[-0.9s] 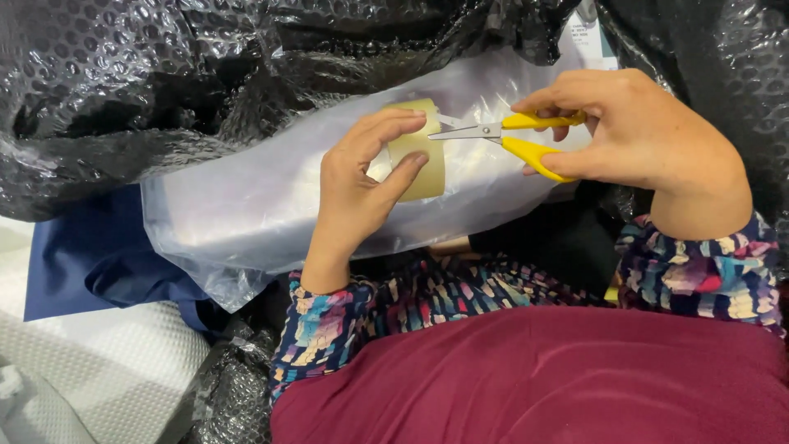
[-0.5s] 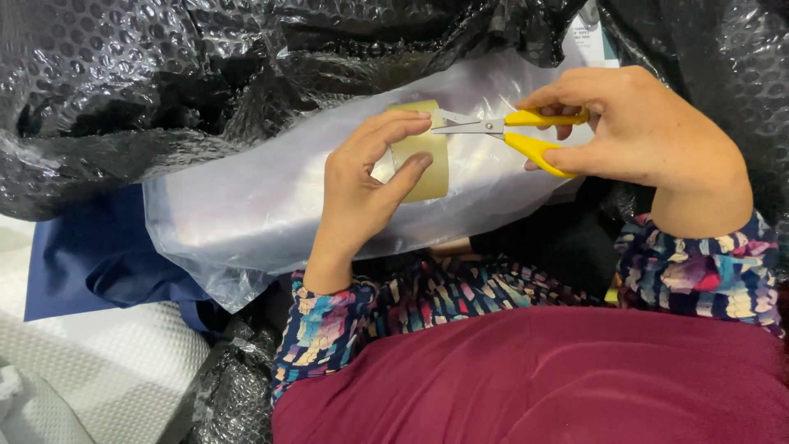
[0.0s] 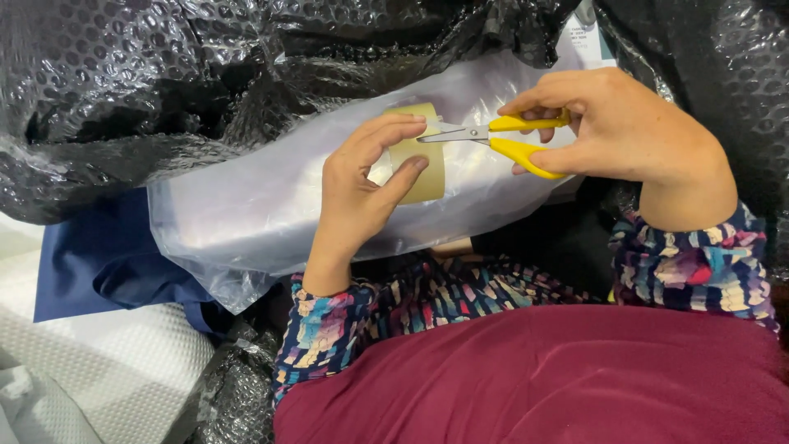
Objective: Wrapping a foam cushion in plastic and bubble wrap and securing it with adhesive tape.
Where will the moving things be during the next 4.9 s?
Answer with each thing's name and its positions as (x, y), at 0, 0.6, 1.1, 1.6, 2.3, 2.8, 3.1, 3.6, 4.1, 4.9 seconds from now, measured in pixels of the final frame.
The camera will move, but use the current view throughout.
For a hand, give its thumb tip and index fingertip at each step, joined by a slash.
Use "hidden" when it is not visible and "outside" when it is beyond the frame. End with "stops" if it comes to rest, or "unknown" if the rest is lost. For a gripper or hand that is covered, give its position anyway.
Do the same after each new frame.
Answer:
yellow-handled scissors: (496, 136) (493, 134) (491, 132) (487, 132) (491, 132) (479, 132) (482, 129) (470, 132) (468, 133) (551, 103)
left hand: (423, 158)/(423, 127) (423, 158)/(423, 125) (423, 158)/(423, 128) (421, 158)/(423, 129) (422, 158)/(424, 128) (422, 158)/(424, 129) (422, 159)/(424, 132) (422, 157)/(424, 130) (422, 156)/(421, 121) (414, 144)/(400, 90)
right hand: (525, 162)/(502, 116) (527, 157)/(500, 118) (535, 144)/(504, 110) (523, 147)/(495, 111) (523, 154)/(497, 111) (513, 154)/(487, 113) (517, 150)/(486, 111) (505, 147)/(473, 114) (506, 141)/(478, 116) (573, 114)/(577, 96)

